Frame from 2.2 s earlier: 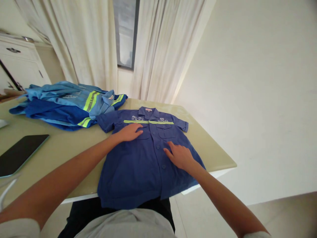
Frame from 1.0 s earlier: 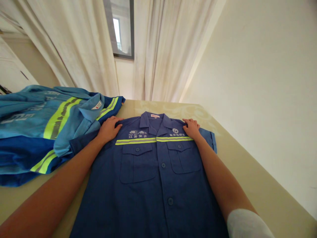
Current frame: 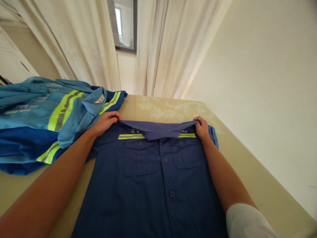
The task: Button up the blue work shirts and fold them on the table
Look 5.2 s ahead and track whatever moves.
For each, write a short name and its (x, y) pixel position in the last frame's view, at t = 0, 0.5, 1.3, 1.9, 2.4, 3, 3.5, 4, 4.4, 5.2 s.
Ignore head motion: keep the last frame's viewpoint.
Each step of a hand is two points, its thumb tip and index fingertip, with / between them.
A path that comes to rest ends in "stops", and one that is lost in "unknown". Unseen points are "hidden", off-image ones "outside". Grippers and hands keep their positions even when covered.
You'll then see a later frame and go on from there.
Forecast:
left hand: (118, 120)/(120, 122) (125, 120)/(125, 121) (129, 102)/(133, 97) (136, 129)/(137, 129) (138, 130)/(139, 120) (123, 129)/(124, 125) (132, 128)/(135, 126) (124, 143)/(132, 126) (140, 128)/(140, 124) (154, 143)/(153, 126)
right hand: (195, 123)/(193, 122) (180, 115)/(178, 112) (151, 138)/(149, 127) (161, 125)/(154, 129) (147, 142)/(144, 129) (144, 147)/(145, 127) (140, 156)/(139, 135) (136, 162)/(131, 150) (136, 172)/(138, 151) (207, 137)/(215, 133)

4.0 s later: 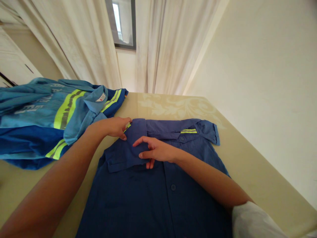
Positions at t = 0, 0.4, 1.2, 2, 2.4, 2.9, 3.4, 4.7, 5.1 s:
dark blue work shirt: (158, 171) (157, 173) (158, 166) (167, 170) (169, 169) (169, 169) (169, 169) (164, 210) (163, 204)
left hand: (126, 140)/(133, 123) (141, 125)/(140, 121) (155, 139)/(154, 123) (196, 134)/(195, 128) (196, 134)/(196, 130) (190, 125)/(190, 125) (188, 123)/(188, 120) (132, 225)/(142, 198) outside
right hand: (138, 157)/(133, 146) (137, 166)/(139, 147) (209, 133)/(217, 129) (216, 127)/(217, 126) (210, 132)/(211, 125) (204, 145)/(196, 141) (196, 147)/(195, 143) (211, 163)/(212, 149) outside

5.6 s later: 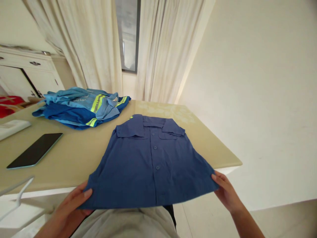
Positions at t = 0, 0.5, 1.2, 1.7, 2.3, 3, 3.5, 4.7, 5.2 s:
dark blue work shirt: (150, 157) (149, 122) (150, 128) (160, 134) (169, 137) (186, 118) stops
light blue work shirt: (85, 102) (85, 102) (85, 102) (85, 102) (85, 102) (85, 102) (88, 101) (146, 146) (109, 120)
left hand: (94, 180)/(100, 175) (122, 110)/(118, 107) (114, 133)/(111, 129) (127, 163)/(131, 157) (134, 183)/(139, 177) (110, 126)/(106, 118) (106, 116)/(105, 118) (147, 165)/(151, 161) unknown
right hand: (208, 171)/(206, 173) (185, 114)/(183, 116) (188, 136)/(189, 132) (197, 137)/(194, 134) (162, 156)/(157, 148) (175, 130)/(175, 127) (176, 128)/(177, 125) (166, 130)/(166, 133) (237, 75)/(227, 48)

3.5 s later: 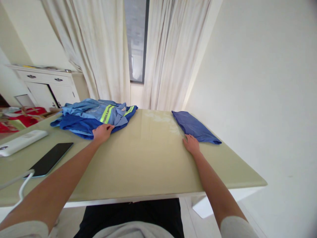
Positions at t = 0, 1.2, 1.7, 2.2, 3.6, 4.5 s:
light blue work shirt: (98, 112) (152, 160) (115, 136) (136, 152) (145, 169) (141, 159)
left hand: (114, 127)/(113, 129) (153, 182)/(158, 177) unknown
right hand: (184, 139)/(185, 135) (174, 141)/(173, 144) (251, 88)/(236, 61) (165, 111)/(168, 102) (171, 141)/(173, 132) (161, 129)/(161, 124)

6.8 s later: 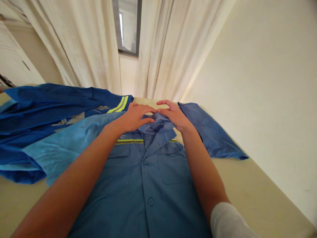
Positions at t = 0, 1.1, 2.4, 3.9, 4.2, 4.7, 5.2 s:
left hand: (155, 119)/(157, 113) (155, 118)/(158, 112) (150, 107)/(149, 108) (151, 137)/(155, 121) (144, 134)/(148, 123) (143, 130)/(144, 127) (147, 135)/(149, 134)
right hand: (156, 110)/(157, 105) (156, 110)/(157, 106) (163, 121)/(163, 122) (154, 117)/(157, 116) (156, 120)/(157, 111) (157, 121)/(158, 115) (154, 121)/(156, 116)

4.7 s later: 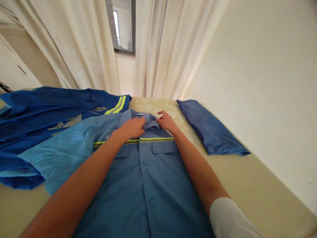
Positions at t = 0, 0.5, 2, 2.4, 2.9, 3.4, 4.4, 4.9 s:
left hand: (142, 130)/(143, 127) (146, 135)/(148, 133) (132, 113)/(131, 107) (135, 123)/(141, 121) (152, 131)/(153, 125) (157, 134)/(161, 135) (162, 140)/(163, 141) (146, 129)/(150, 123)
right hand: (156, 120)/(157, 114) (153, 120)/(155, 115) (160, 120)/(155, 118) (155, 125)/(157, 119) (156, 117)/(155, 115) (151, 117)/(153, 113) (152, 121)/(150, 118) (154, 118)/(154, 113)

